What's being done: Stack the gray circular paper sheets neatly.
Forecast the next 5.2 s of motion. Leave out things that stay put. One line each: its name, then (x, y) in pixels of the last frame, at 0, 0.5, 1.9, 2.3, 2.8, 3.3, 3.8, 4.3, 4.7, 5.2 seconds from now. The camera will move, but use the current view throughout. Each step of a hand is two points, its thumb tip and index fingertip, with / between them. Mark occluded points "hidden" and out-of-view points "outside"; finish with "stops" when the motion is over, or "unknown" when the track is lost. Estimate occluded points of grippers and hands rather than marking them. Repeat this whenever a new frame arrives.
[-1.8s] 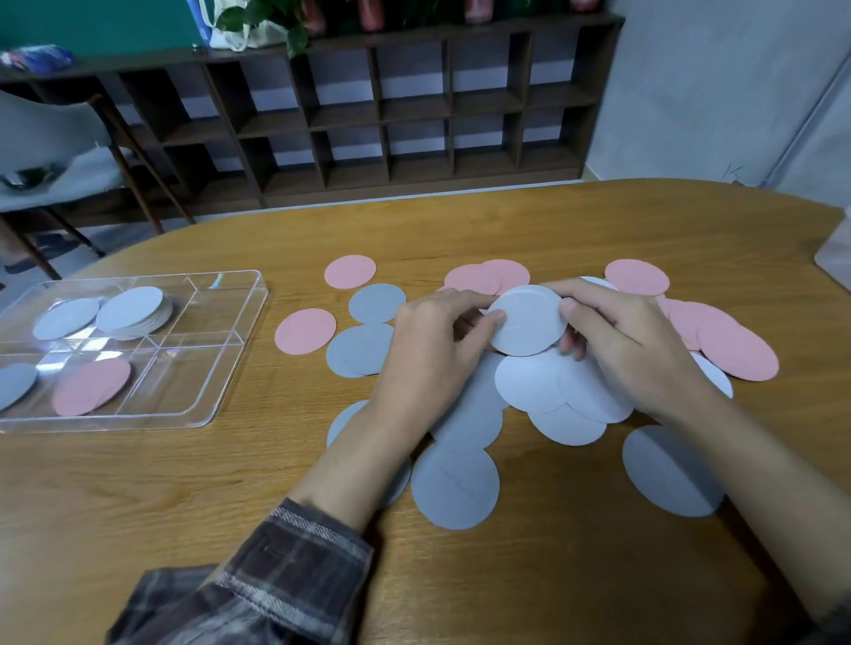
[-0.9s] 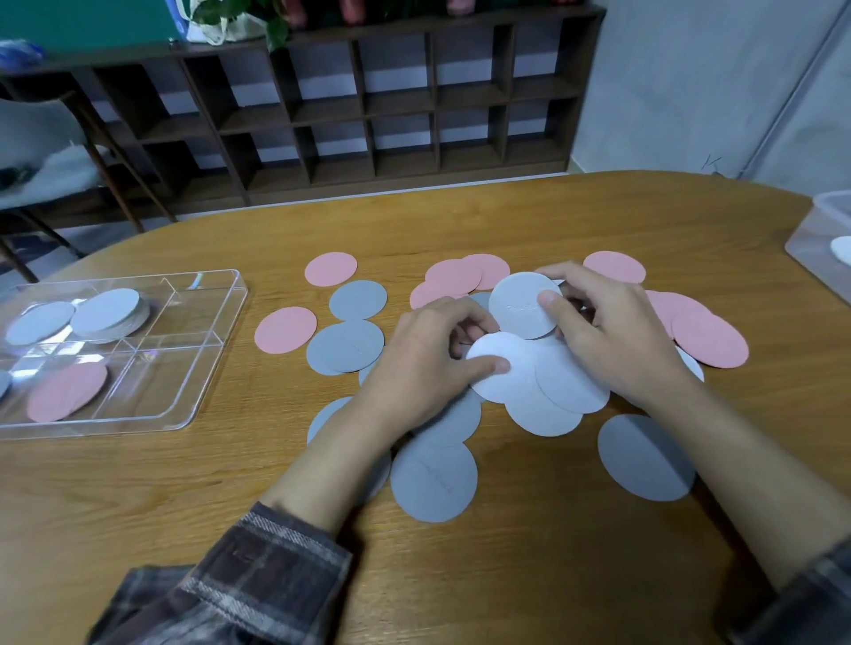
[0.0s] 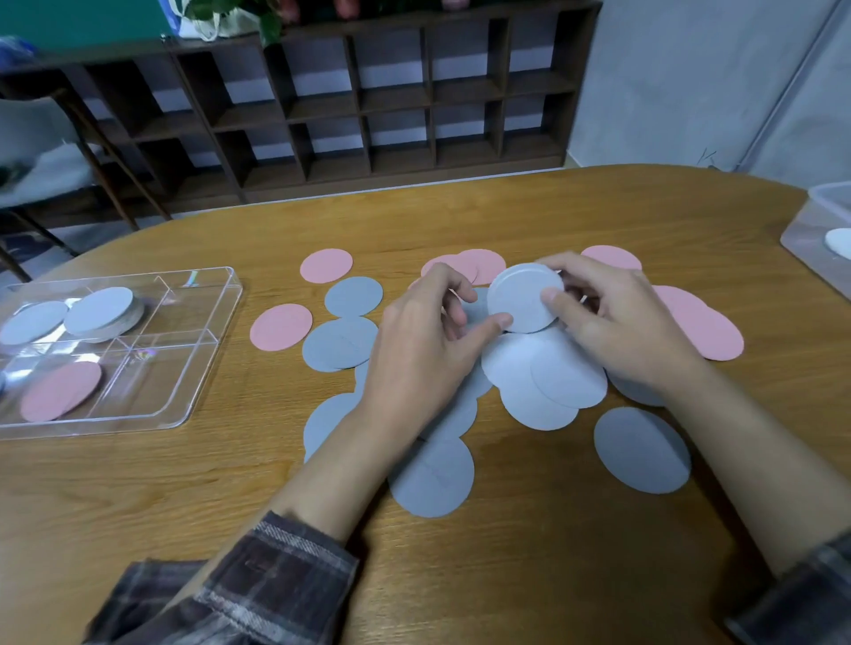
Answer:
stack of white paper circles: (527, 295) (544, 284) (527, 298) (525, 300) (520, 287) (504, 312) (515, 302) (529, 294) (511, 307) (504, 315)
white paper circle: (537, 403) (537, 403) (537, 403) (533, 390) (515, 328) (505, 314) hidden hidden hidden hidden
white paper circle: (512, 359) (512, 359) (512, 359) (512, 359) (512, 359) (512, 359) (512, 359) (509, 371) (511, 319) hidden
left hand: (506, 319)/(473, 308) (549, 400)/(539, 356) (527, 348)/(504, 335) (534, 390)/(522, 353) (487, 315)/(484, 302) (478, 305)/(477, 303) (492, 318)/(481, 289) (501, 353)/(498, 336) (482, 312)/(469, 311) (479, 314)/(474, 296)
right hand: (551, 290)/(525, 276) (572, 276)/(546, 261) (551, 287)/(527, 277) (547, 288)/(522, 276) (548, 282)/(516, 266) (529, 291)/(495, 285) (539, 296)/(514, 277) (551, 288)/(529, 257) (546, 290)/(508, 270) (519, 308)/(492, 284)

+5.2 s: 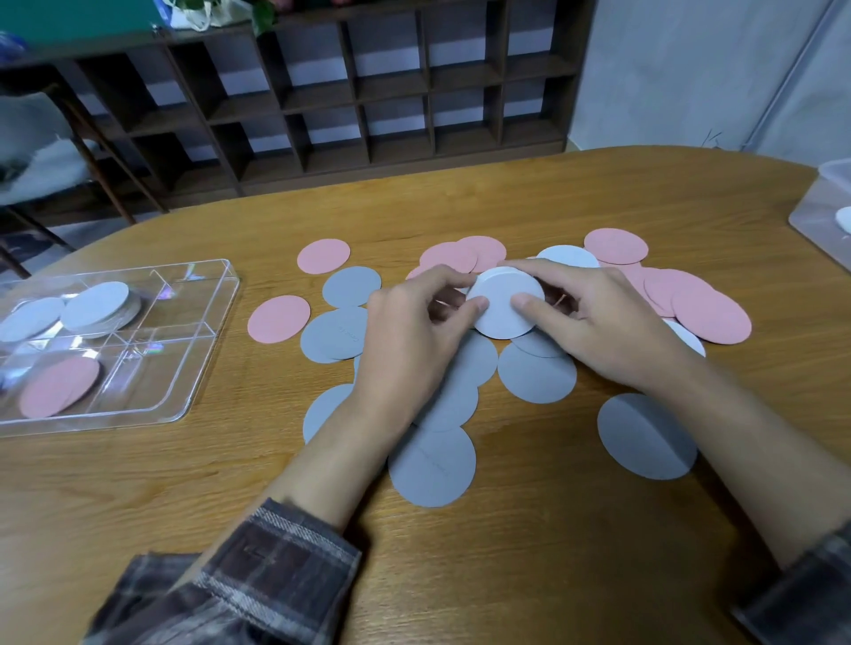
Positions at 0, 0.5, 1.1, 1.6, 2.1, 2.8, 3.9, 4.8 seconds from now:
stack of white paper circles: (505, 302) (580, 252) (625, 255) (601, 258) (576, 277) (599, 268) (565, 289) (594, 270)
white paper circle: hidden (536, 279) (554, 287) (561, 286) (576, 283) hidden hidden hidden
white paper circle: hidden (516, 296) hidden hidden hidden (527, 314) (567, 295) hidden
white paper circle: (559, 322) (559, 322) (559, 322) (559, 322) (559, 322) (559, 322) (559, 322) (562, 300)
left hand: (480, 301)/(475, 284) (498, 320)/(496, 303) (562, 311)/(550, 284) (538, 268)/(545, 273) (546, 271)/(545, 248) (543, 312)/(525, 299) (541, 283)/(537, 278) (545, 279)/(539, 292)
right hand: (521, 295)/(493, 270) (600, 247)/(584, 228) (650, 250)/(637, 233) (625, 255)/(614, 213) (615, 262)/(584, 233) (622, 266)/(607, 243) (587, 284)/(572, 241) (619, 262)/(601, 221)

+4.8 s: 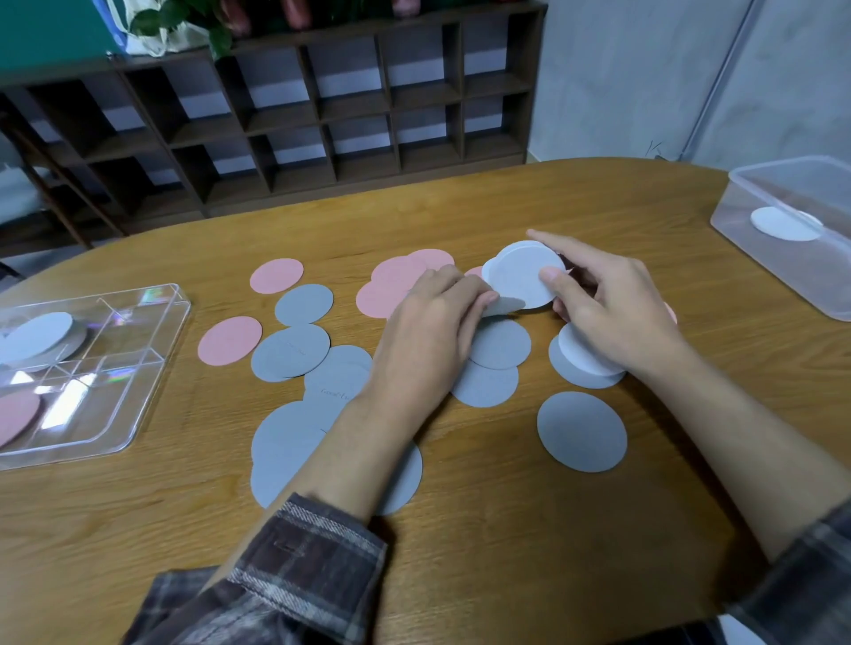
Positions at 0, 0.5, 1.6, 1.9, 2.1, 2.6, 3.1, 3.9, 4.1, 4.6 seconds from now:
stack of white paper circles: (528, 277) (505, 294) (610, 274) (597, 274) (587, 278) (568, 291) (550, 301) (591, 271) (591, 272) (583, 273)
white paper circle: (586, 351) (586, 351) (586, 351) (589, 353) (596, 332) (552, 308) (549, 308) hidden hidden hidden
white paper circle: (491, 270) (491, 270) (491, 270) (491, 270) (491, 270) (491, 270) (491, 270) (491, 270) (527, 272) (530, 277)
left hand: (481, 288)/(479, 300) (476, 295)/(476, 267) (591, 372)/(586, 328) (591, 373)/(576, 337) (580, 334)/(568, 337) (520, 310)/(522, 294) (516, 304)/(513, 305) (525, 302)/(513, 266) (530, 302)/(512, 284) (516, 276)/(503, 298)
right hand: (549, 268)/(530, 230) (541, 280)/(506, 250) (633, 272)/(619, 251) (620, 275)/(605, 253) (609, 276)/(593, 249) (596, 283)/(574, 247) (579, 293)/(559, 252) (620, 266)/(601, 241) (620, 265)/(601, 242) (612, 270)/(594, 241)

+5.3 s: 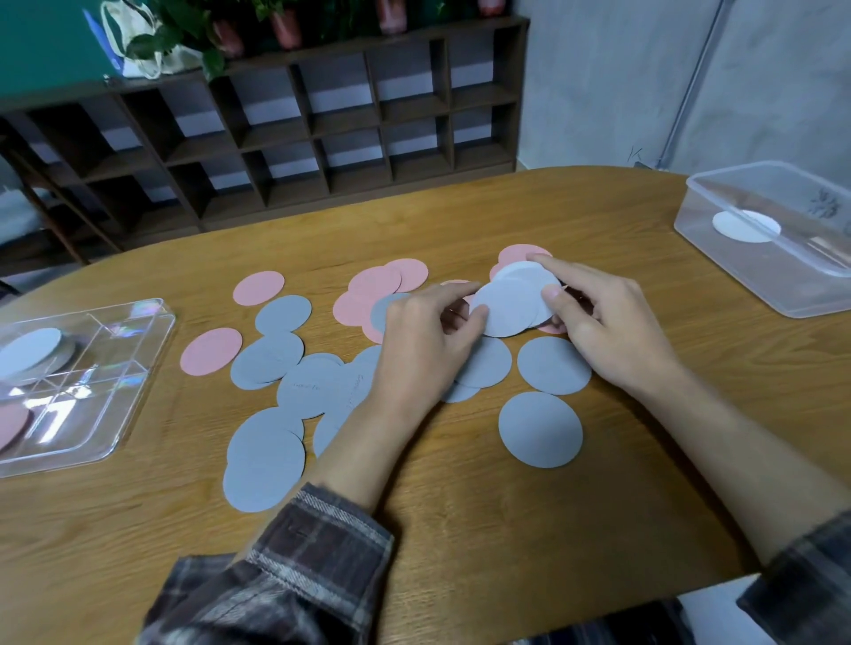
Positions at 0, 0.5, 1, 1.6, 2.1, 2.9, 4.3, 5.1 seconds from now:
stack of white paper circles: (529, 290) (506, 301) (509, 301) (511, 307) (375, 364) outside outside outside
left hand: (476, 305)/(482, 284) (479, 304)/(479, 313) (484, 300)/(473, 286) (483, 319)/(480, 308) (332, 392)/(325, 369) outside outside (176, 341)/(180, 324)
right hand: (552, 286)/(525, 255) (545, 292)/(516, 258) (530, 305)/(525, 260) (537, 314)/(526, 287) (397, 380)/(387, 350) outside outside (229, 330)/(207, 303)

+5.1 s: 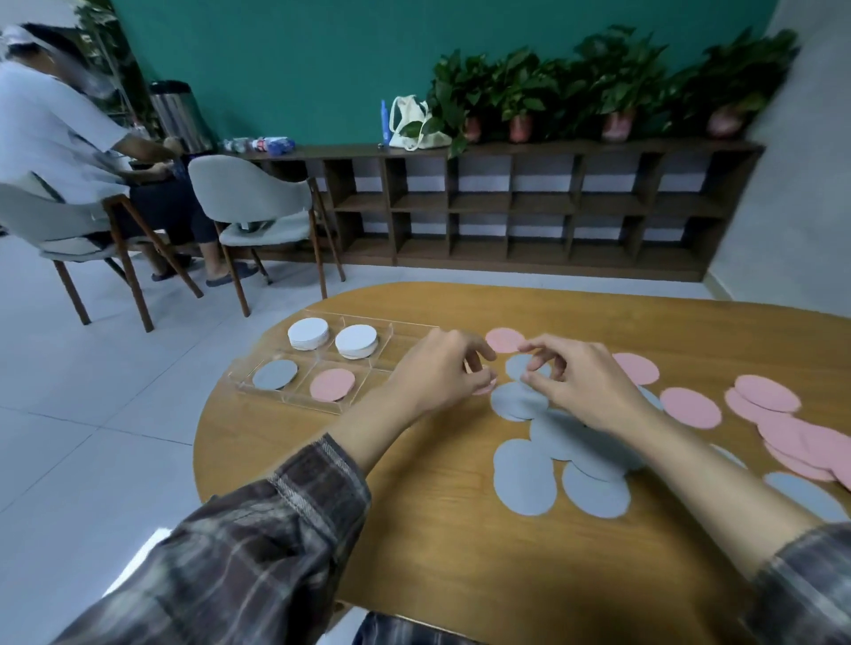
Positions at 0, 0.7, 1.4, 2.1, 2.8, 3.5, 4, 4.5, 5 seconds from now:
gray paper circle: (523, 399) (524, 400) (524, 394) (568, 399) (583, 397) (572, 397) (593, 387) (585, 395) (567, 402)
gray paper circle: (556, 434) (556, 434) (556, 434) (556, 434) (548, 430) (558, 404) hidden hidden hidden
gray paper circle: (593, 458) (593, 458) (593, 458) (593, 458) (593, 458) (593, 458) (593, 458) (593, 433) (567, 404)
left hand: (493, 372)/(491, 360) (539, 415)/(527, 394) (522, 399)/(524, 399) (559, 421)/(550, 387) (556, 446)/(557, 407) (542, 392)/(533, 388) (590, 496)/(590, 444) (575, 438)/(575, 438) (542, 394)/(540, 388)
right hand: (527, 376)/(517, 353) (567, 419)/(561, 394) (561, 422)/(554, 393) (583, 396)/(575, 392) (599, 392)/(589, 383) (588, 388)/(564, 388) (609, 384)/(598, 378) (601, 390)/(589, 384) (579, 401)/(569, 394)

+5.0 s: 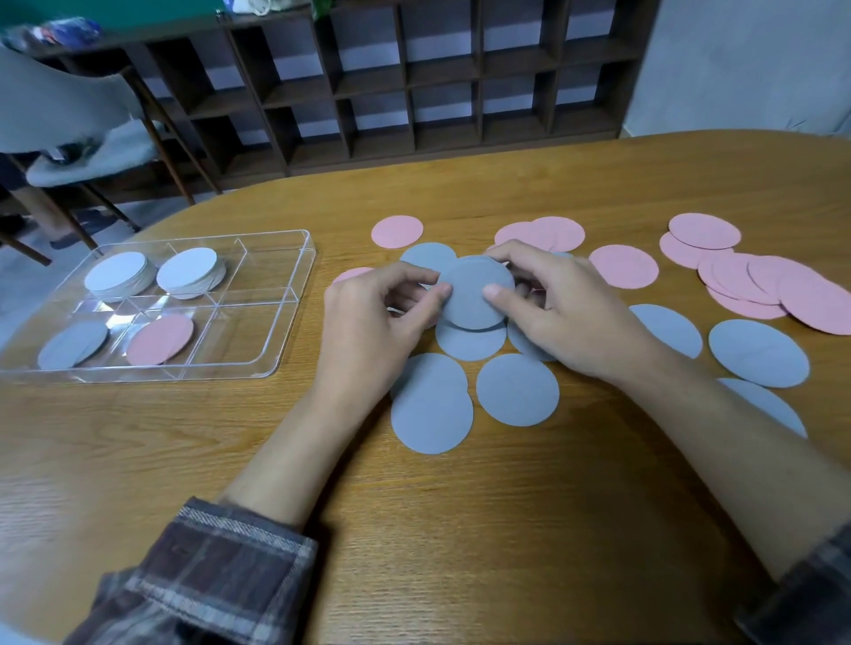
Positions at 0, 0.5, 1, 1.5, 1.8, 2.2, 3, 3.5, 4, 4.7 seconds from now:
gray paper circle: (476, 291) (499, 277) (485, 283) (487, 275) (481, 282) (477, 273) (479, 292) (472, 298) (465, 301) (482, 288)
gray paper circle: (469, 342) (474, 329) (460, 294) hidden hidden hidden hidden hidden hidden hidden
gray paper circle: (517, 390) (517, 390) (517, 390) (517, 390) (510, 386) (479, 322) (476, 300) hidden hidden hidden
gray paper circle: (432, 418) (432, 418) (432, 418) (432, 418) (432, 418) (432, 418) (430, 417) (440, 365) (460, 307) hidden
left hand: (441, 287)/(438, 280) (486, 347)/(466, 320) (431, 284)/(430, 258) (516, 387)/(496, 342) (506, 398)/(503, 350) (461, 313)/(449, 306) (451, 408)/(458, 353) (443, 343)/(435, 331) (445, 298)/(427, 286) (438, 407)/(448, 351)
right hand: (490, 286)/(476, 279) (517, 269)/(503, 262) (498, 266)/(472, 273) (514, 269)/(497, 259) (508, 276)/(487, 266) (509, 271)/(473, 265) (501, 284)/(479, 273) (497, 282)/(469, 260) (490, 274)/(456, 271) (503, 280)/(484, 265)

